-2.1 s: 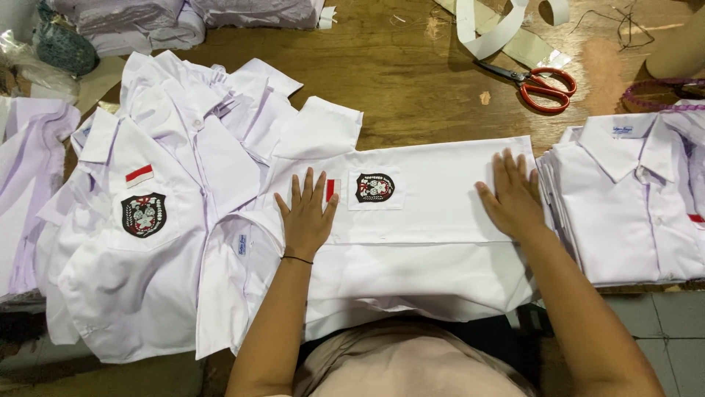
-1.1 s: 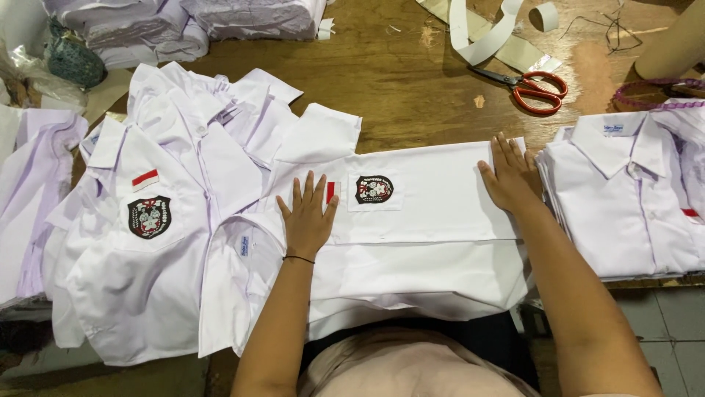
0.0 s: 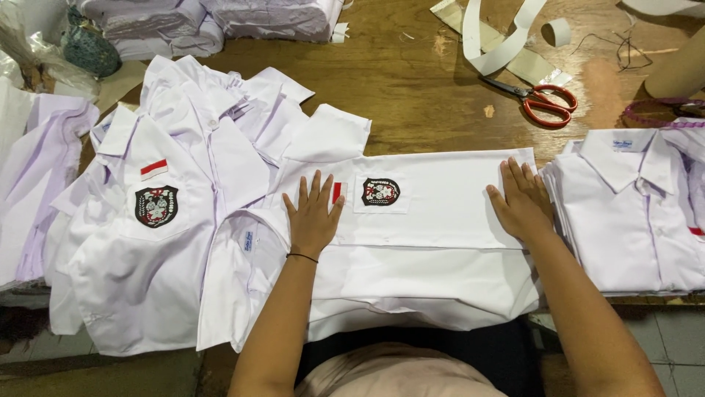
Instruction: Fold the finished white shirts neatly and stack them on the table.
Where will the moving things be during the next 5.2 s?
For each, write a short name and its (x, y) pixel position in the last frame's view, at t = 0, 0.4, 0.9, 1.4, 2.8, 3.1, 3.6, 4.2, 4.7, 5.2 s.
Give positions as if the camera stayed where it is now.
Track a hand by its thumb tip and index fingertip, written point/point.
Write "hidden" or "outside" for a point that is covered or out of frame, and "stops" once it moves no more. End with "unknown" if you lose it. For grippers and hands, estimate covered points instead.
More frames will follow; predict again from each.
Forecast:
left hand: (342, 196)/(331, 178) (342, 197)/(331, 178) (342, 197)/(331, 179) (342, 197)/(330, 179) (341, 197)/(331, 178) (342, 197)/(332, 178) (341, 195)/(330, 176) (341, 195)/(330, 178) (388, 192)/(383, 170) (341, 196)/(326, 175)
right hand: (489, 186)/(504, 167) (486, 186)/(501, 167) (471, 189)/(487, 166) (393, 204)/(399, 179) (435, 189)/(443, 165) (464, 184)/(476, 163) (369, 199)/(376, 171) (467, 179)/(481, 159) (386, 194)/(387, 171) (473, 184)/(485, 161)

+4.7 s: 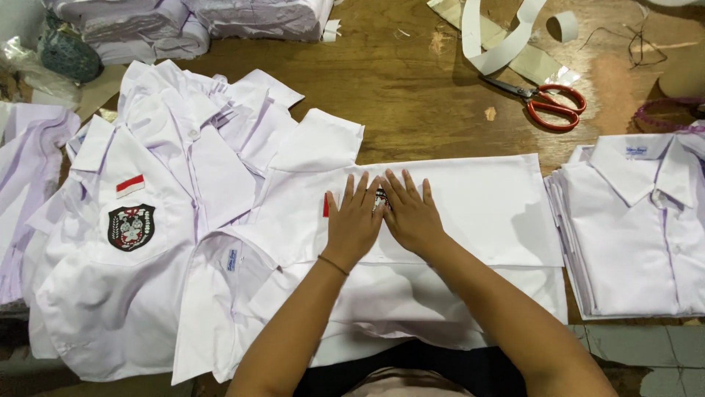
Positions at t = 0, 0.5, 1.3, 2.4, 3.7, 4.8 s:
left hand: (383, 205)/(378, 180) (333, 210)/(317, 187) (359, 224)/(343, 195) unknown
right hand: (382, 207)/(383, 181) (474, 194)/(488, 168) (424, 218)/(427, 190) (358, 214)/(360, 192) (362, 141)/(376, 121) (404, 139)/(416, 128)

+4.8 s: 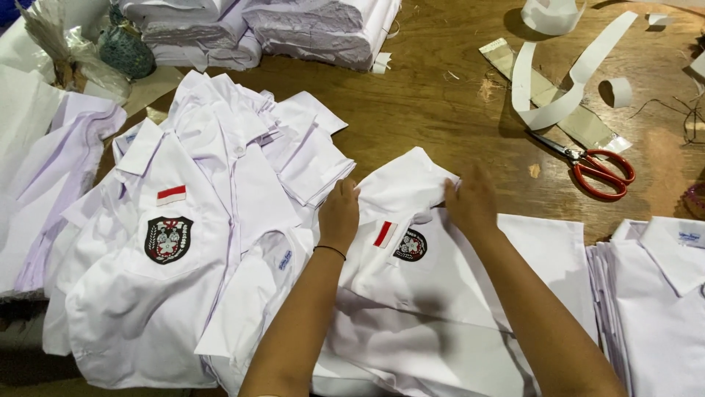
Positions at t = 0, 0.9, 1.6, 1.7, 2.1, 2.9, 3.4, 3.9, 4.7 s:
white short-sleeved shirt with crest and flag patch: (414, 300) (411, 301) (412, 302) (412, 302) (410, 300) (422, 299) (429, 264) (434, 238) (431, 245)
left hand: (358, 190)/(351, 191) (339, 192)/(341, 183) (344, 196)/(343, 183) (344, 196)/(343, 183) (346, 196)/(345, 184) (360, 189)/(349, 179) (343, 147)/(337, 144) (346, 133)/(337, 116) (284, 313)/(304, 294)
right hand: (442, 182)/(456, 173) (407, 169)/(404, 152) (377, 188)/(365, 174) (380, 179)/(371, 164) (394, 167)/(389, 147) (537, 227)/(535, 210) (561, 188)/(564, 180) (558, 149)/(568, 138) outside

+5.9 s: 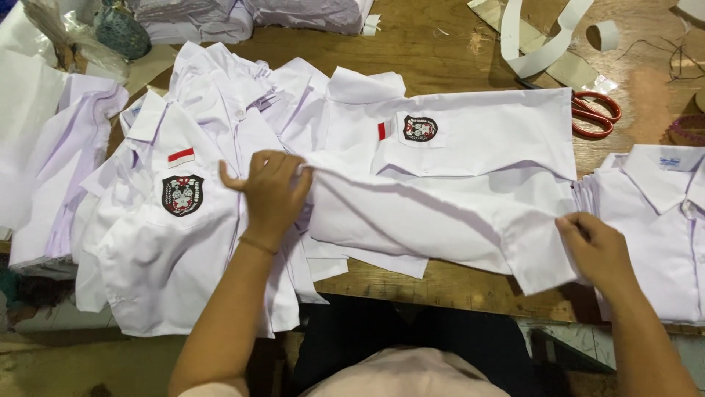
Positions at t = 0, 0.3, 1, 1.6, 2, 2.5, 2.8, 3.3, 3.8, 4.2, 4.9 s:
left hand: (305, 166)/(305, 167) (331, 187)/(327, 181) (353, 256)/(360, 254) (333, 318)/(337, 296) (303, 222)/(274, 186) (287, 189)/(279, 175) (294, 197)/(267, 175) (312, 252)/(301, 239) (291, 227)/(291, 227) (302, 174)/(310, 163) (272, 150)/(287, 129)
right hand: (561, 222)/(555, 230) (535, 225)/(535, 200) (540, 261)/(528, 251) (580, 196)/(580, 202) (573, 212)/(572, 220) (595, 204)/(601, 205) (573, 212)/(593, 197) (528, 206)/(523, 188) (534, 186)/(541, 175) (535, 182)/(529, 174) (537, 189)/(532, 178)

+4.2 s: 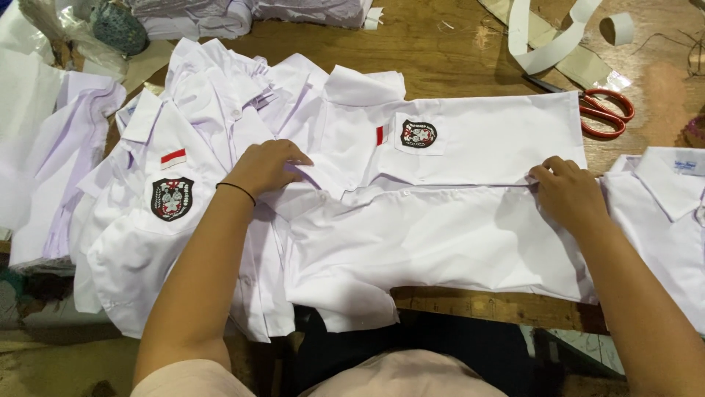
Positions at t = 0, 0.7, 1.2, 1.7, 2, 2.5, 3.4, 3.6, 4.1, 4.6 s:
left hand: (300, 176)/(309, 165) (268, 153)/(284, 132) (303, 245)/(282, 236) (280, 234)/(290, 223) (291, 239)/(290, 224) (295, 243)/(294, 221) (286, 225)/(289, 196) (289, 228)/(292, 196) (334, 200)/(341, 193) (329, 188)/(329, 185)
right hand: (541, 185)/(535, 177) (543, 194)/(538, 182) (563, 279)/(571, 270) (568, 293)/(574, 278) (571, 291)/(586, 274) (588, 301)/(586, 282) (576, 205)/(584, 196) (572, 211)/(575, 202) (424, 240)/(425, 223) (420, 244)/(422, 221)

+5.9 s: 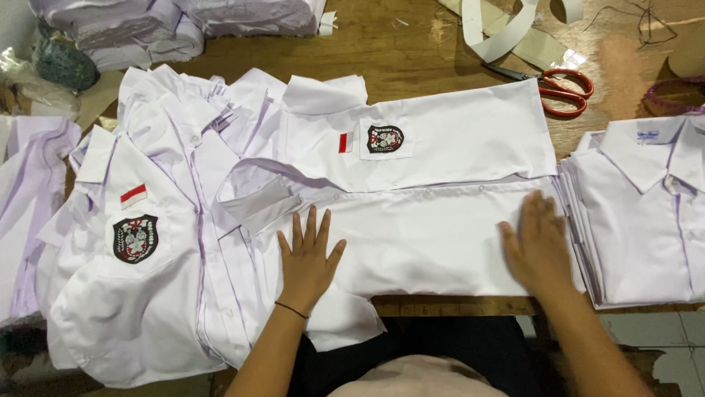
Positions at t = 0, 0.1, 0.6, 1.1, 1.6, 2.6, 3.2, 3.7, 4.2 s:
left hand: (344, 241)/(328, 211) (355, 241)/(340, 212) (384, 244)/(377, 211) (338, 246)/(325, 215) stops
right hand: (499, 224)/(525, 194) (461, 227)/(482, 192) (417, 237)/(426, 201) (485, 223)/(513, 191) (349, 252)/(353, 214) (327, 251)/(333, 217) (493, 230)/(517, 199) (355, 245)/(362, 209) (435, 234)/(449, 200)

